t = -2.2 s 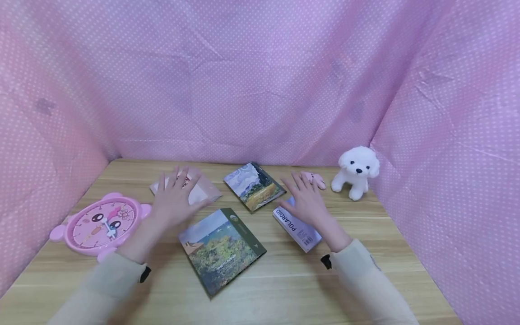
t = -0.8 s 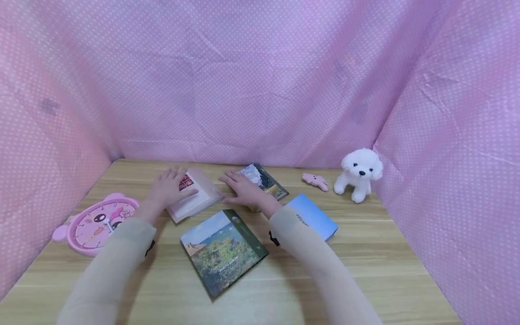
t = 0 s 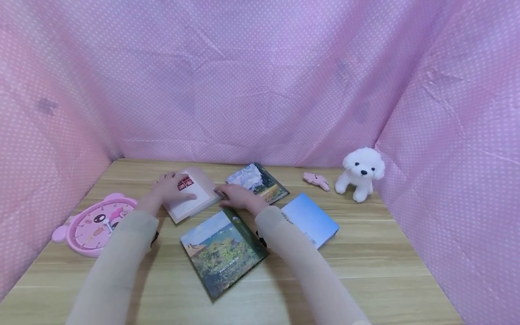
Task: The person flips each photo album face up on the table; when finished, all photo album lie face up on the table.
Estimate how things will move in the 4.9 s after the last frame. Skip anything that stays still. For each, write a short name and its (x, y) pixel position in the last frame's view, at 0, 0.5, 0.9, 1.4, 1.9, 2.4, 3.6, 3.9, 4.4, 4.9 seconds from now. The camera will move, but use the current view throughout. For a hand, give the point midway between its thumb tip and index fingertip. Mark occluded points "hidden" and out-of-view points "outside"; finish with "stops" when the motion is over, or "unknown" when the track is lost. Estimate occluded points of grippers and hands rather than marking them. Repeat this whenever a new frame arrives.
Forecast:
pale pink photo album with red characters: (190, 195) (189, 196) (190, 197) (192, 197) (195, 193) (199, 181) (197, 178) (196, 180) (192, 184) (193, 190)
left hand: (188, 185) (188, 186) (188, 185) (188, 180) (186, 171) (184, 160) (177, 164) (175, 165) (170, 168) (165, 173)
right hand: (212, 198) (211, 197) (211, 197) (213, 193) (210, 189) (209, 179) (205, 183) (203, 186) (206, 198) (207, 202)

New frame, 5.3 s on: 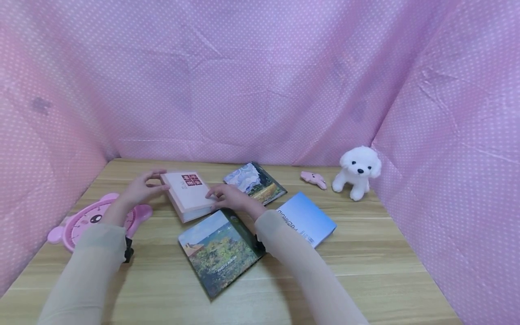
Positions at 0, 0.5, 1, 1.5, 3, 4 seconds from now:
left hand: (161, 179) (163, 183) (162, 187) (158, 190) (217, 171) (239, 187)
right hand: (204, 205) (205, 204) (204, 204) (204, 202) (265, 176) (272, 187)

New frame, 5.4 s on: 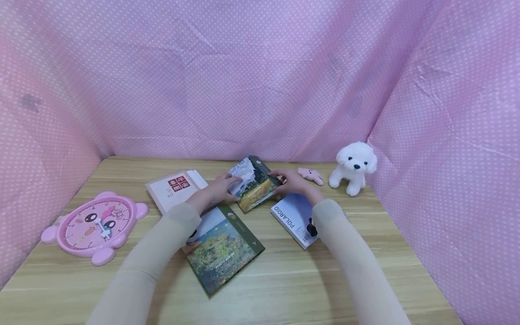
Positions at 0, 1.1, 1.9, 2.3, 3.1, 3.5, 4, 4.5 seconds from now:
small photo album with wheat field and clouds cover: (253, 183) (251, 179) (251, 173) (244, 172) (232, 176) (230, 179) (231, 178) (235, 173)
left hand: (238, 189) (236, 172) (242, 159) (236, 154) (224, 153) (220, 159) (220, 161) (223, 156)
right hand: (269, 183) (262, 177) (257, 172) (249, 169) (236, 185) (234, 191) (234, 192) (239, 187)

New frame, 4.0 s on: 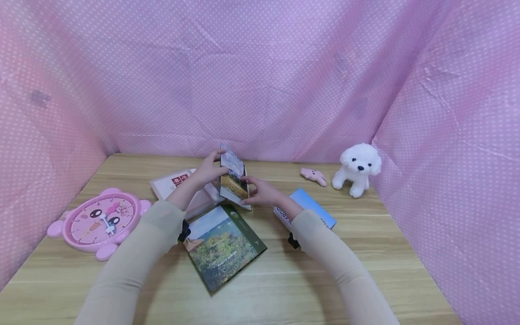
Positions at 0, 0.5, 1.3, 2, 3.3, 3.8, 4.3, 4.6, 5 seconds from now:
small photo album with wheat field and clouds cover: (235, 177) (239, 172) (248, 164) (248, 173) (251, 184) stops
left hand: (224, 160) (227, 154) (231, 151) (229, 164) (232, 186) (233, 189) (234, 188) (230, 187) (227, 190)
right hand: (237, 191) (242, 185) (258, 179) (262, 182) (267, 190) (268, 190) (269, 187) (272, 183) (264, 194)

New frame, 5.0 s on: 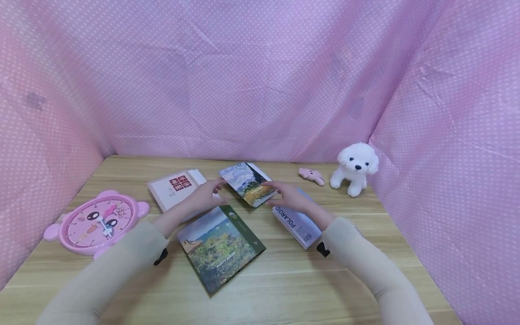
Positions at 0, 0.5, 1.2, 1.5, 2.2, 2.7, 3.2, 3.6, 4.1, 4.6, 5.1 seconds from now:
large green photo album with garden painting cover: (221, 248) (221, 248) (220, 249) (221, 248) (223, 249) (226, 246) (232, 237) (237, 232) (241, 227) (241, 226) (235, 227)
left hand: (225, 191) (219, 203) (215, 217) (214, 217) (218, 214) (218, 212) (219, 205) (220, 200) (221, 200) (218, 202) (209, 205)
right hand: (262, 194) (253, 222) (249, 247) (248, 246) (246, 250) (245, 247) (248, 238) (250, 236) (252, 234) (249, 234) (247, 235)

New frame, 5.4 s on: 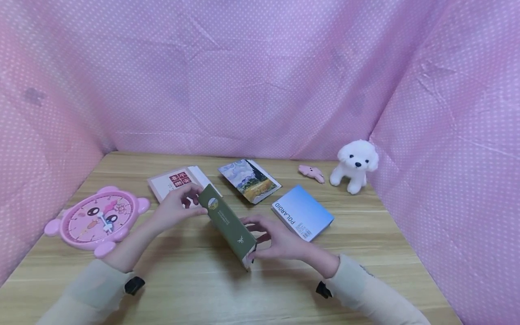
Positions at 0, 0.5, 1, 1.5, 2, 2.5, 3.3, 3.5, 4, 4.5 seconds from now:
large green photo album with garden painting cover: (229, 226) (223, 227) (225, 228) (226, 231) (224, 238) (220, 243) (216, 250) stops
left hand: (202, 204) (197, 207) (196, 209) (196, 206) (193, 215) (191, 225) (190, 237) (190, 237) (197, 224) (225, 209)
right hand: (243, 240) (235, 246) (237, 246) (236, 250) (237, 252) (237, 253) (232, 258) (234, 257) (252, 240) (282, 220)

